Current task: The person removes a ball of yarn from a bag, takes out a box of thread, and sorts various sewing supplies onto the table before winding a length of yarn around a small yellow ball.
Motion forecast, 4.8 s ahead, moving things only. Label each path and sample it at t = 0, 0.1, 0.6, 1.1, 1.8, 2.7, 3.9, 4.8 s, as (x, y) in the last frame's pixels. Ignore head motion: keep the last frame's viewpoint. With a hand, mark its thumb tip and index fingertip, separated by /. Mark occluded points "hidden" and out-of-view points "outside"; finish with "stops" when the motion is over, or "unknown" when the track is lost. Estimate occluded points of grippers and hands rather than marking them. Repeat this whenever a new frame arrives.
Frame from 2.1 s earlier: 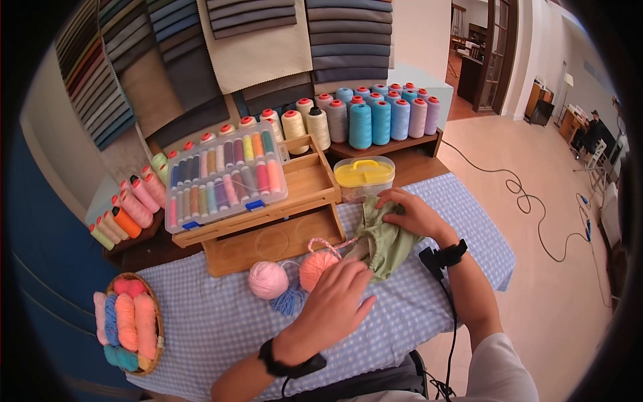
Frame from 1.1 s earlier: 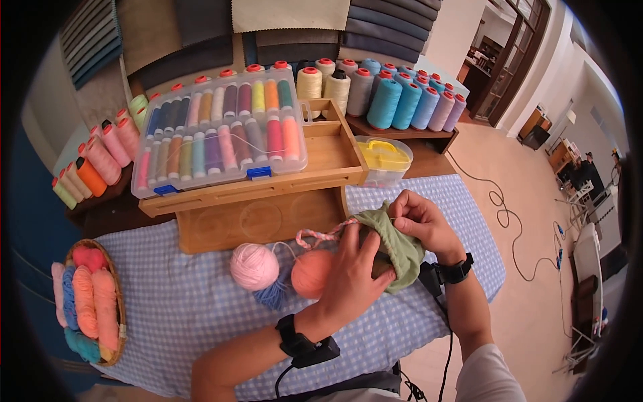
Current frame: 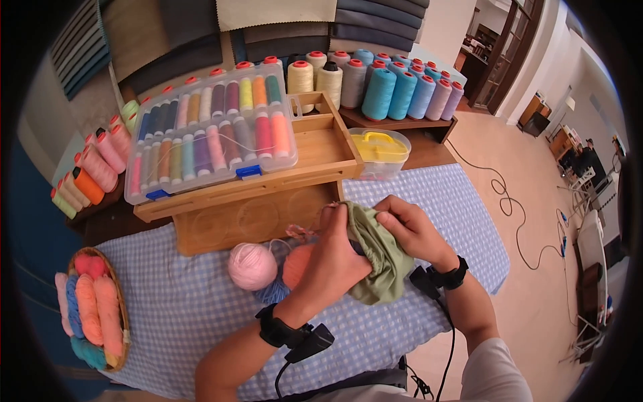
green cloth bag: (380, 256) (379, 256) (384, 241) (383, 239) (396, 209) (416, 236) (428, 202) (409, 203)
blue yarn ball: hidden hidden (358, 243) (355, 242) (366, 251) hidden (349, 238) (326, 241)
left hand: (379, 252)/(356, 213) (382, 253)/(360, 212) (384, 260)/(360, 210) (369, 261)/(367, 227) (365, 263)/(367, 230) (385, 268)/(389, 245) (378, 276)/(375, 261) (373, 289)/(375, 279)
right hand: (378, 215)/(369, 216) (381, 218)/(377, 218) (398, 186)/(392, 195) (397, 199)/(390, 213) (433, 160)/(426, 172) (442, 194)/(422, 193) (466, 157)/(452, 159) (433, 187)/(424, 190)

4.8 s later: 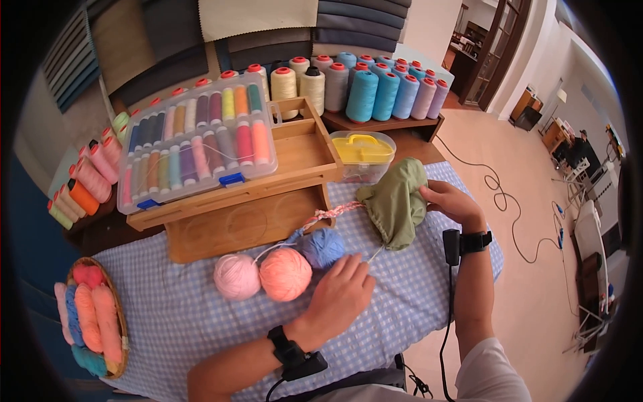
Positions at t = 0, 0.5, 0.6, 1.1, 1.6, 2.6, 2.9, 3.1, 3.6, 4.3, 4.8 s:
green cloth bag: (396, 203) (389, 201) (391, 198) (391, 184) (384, 203) (409, 246) (401, 255) (392, 256) (381, 253) (387, 255) (386, 247)
left hand: (362, 290)/(364, 280) (358, 270)/(357, 263) (358, 274)/(357, 266) (356, 273)/(356, 267) (363, 274)/(367, 258) (381, 271)/(387, 257) (373, 258)/(387, 256) (378, 265)/(392, 256) (382, 283)/(380, 238) (373, 265)/(377, 242) (376, 262)/(377, 241)
right hand: (419, 186)/(411, 189) (415, 174)/(416, 182) (414, 171)/(419, 176) (426, 152)/(431, 150) (421, 175)/(425, 172) (442, 212)/(444, 213) (429, 240)/(433, 236) (414, 239)/(416, 235) (441, 221)/(440, 225) (405, 272)/(405, 268) (403, 249)/(404, 233)

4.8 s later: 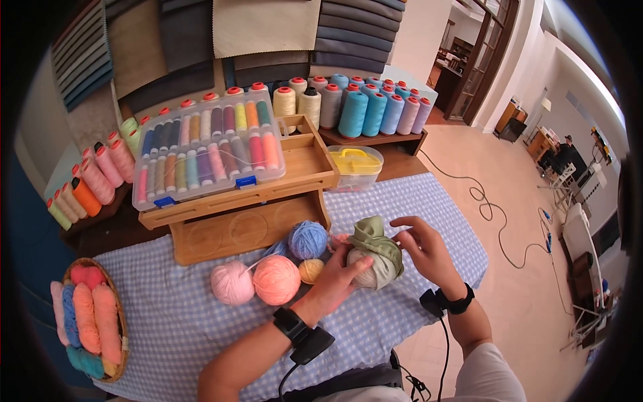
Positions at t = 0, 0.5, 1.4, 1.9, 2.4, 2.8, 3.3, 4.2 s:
green cloth bag: (378, 244) (380, 245) (394, 225) (387, 228) (382, 219) (373, 224) (372, 224) (393, 214)
white yarn ball: (368, 269) (367, 266) (375, 268) (370, 276) (363, 266) (366, 268) (364, 262) (345, 253)
left hand: (370, 256)/(369, 241) (382, 274)/(372, 244) (361, 255)/(373, 244) (375, 274)/(376, 251) (378, 277)/(363, 248) (380, 280)/(368, 249) (377, 277)/(367, 242) (367, 266)/(371, 244)
right hand: (392, 245)/(393, 232) (396, 241)/(401, 241) (414, 173)/(419, 181) (409, 176)/(414, 184) (412, 178)/(416, 184) (373, 221)/(368, 189) (362, 211)/(353, 207) (398, 181)/(392, 187)

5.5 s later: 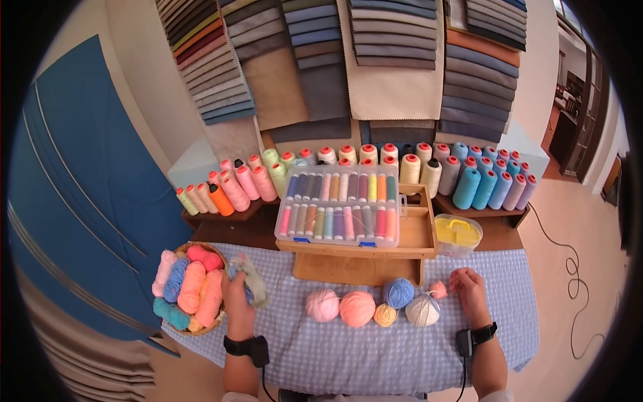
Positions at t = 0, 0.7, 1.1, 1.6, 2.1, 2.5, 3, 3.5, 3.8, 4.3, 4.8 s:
green cloth bag: (249, 281) (270, 255) (273, 250) (277, 253) stops
clear plastic box with yellow lid: (457, 235) (457, 235) (457, 235) (457, 235) (451, 233) (466, 250) (468, 260) (468, 257) (470, 256) (473, 262) (468, 264)
left hand: (246, 273)/(245, 264) (267, 247)/(258, 241) (254, 245)/(258, 247) (268, 249)/(266, 245) stops
right hand: (460, 270)/(455, 275) (459, 270)/(451, 274) (452, 300)/(454, 278) (447, 310)/(452, 281) (451, 252)/(463, 219) (469, 265)/(485, 243) (465, 283)/(473, 246) (465, 272)/(478, 246) (467, 267)/(479, 246) (500, 251)/(516, 244) (495, 258)/(486, 258)

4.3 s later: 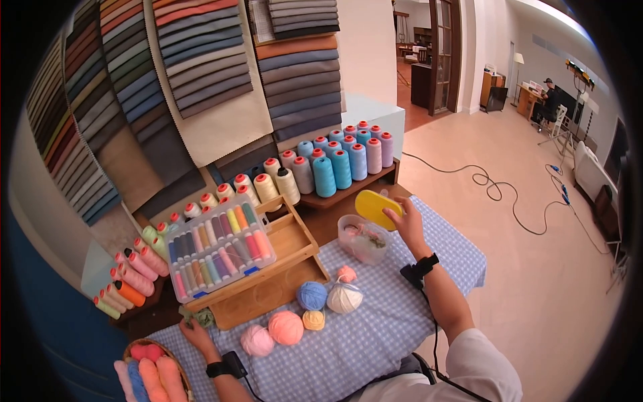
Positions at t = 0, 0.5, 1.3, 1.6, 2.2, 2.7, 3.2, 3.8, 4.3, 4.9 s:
clear plastic box with yellow lid: (365, 233) (363, 237) (395, 210) (382, 215) (391, 206) (406, 194) (413, 192) (388, 262) (387, 255) (385, 236)
bundle of multicolored yarn scraps: (363, 236) (366, 239) (395, 215) (393, 217) (390, 223) (394, 213) stops
right hand: (385, 210)/(397, 196) (384, 217)/(379, 222) (414, 200)/(414, 195) (392, 229)/(387, 214) (393, 221)/(398, 200) (411, 204)/(417, 191) (439, 190)/(432, 186) (394, 239)/(387, 238) (394, 233)/(394, 235) (418, 202)/(420, 204)

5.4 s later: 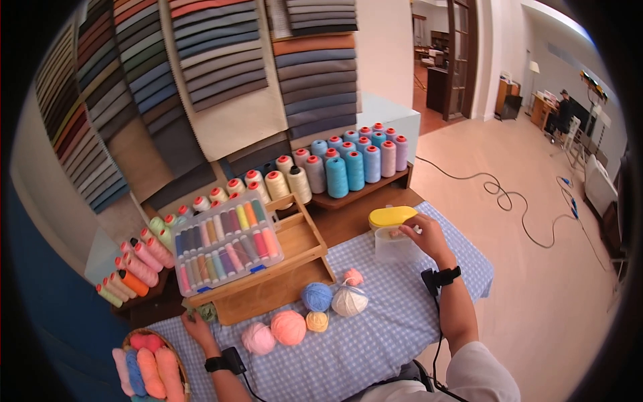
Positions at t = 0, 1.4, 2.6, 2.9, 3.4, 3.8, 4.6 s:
turquoise thread cone: (337, 177) (331, 183) (322, 239) stops
turquoise thread cone: (355, 171) hidden (342, 235) (349, 231) stops
gray thread cone: (315, 175) (315, 175) (315, 175) (315, 175) (317, 180) (324, 196) (378, 202)
gray thread cone: hidden hidden (327, 171) (332, 180) (341, 193) (347, 202) (362, 210)
right hand: (402, 230)/(405, 228) (343, 185)/(335, 163) (329, 217)/(316, 200) (317, 195)/(311, 158) (323, 186)/(320, 163) (343, 195)/(338, 194) (413, 181)/(418, 170)

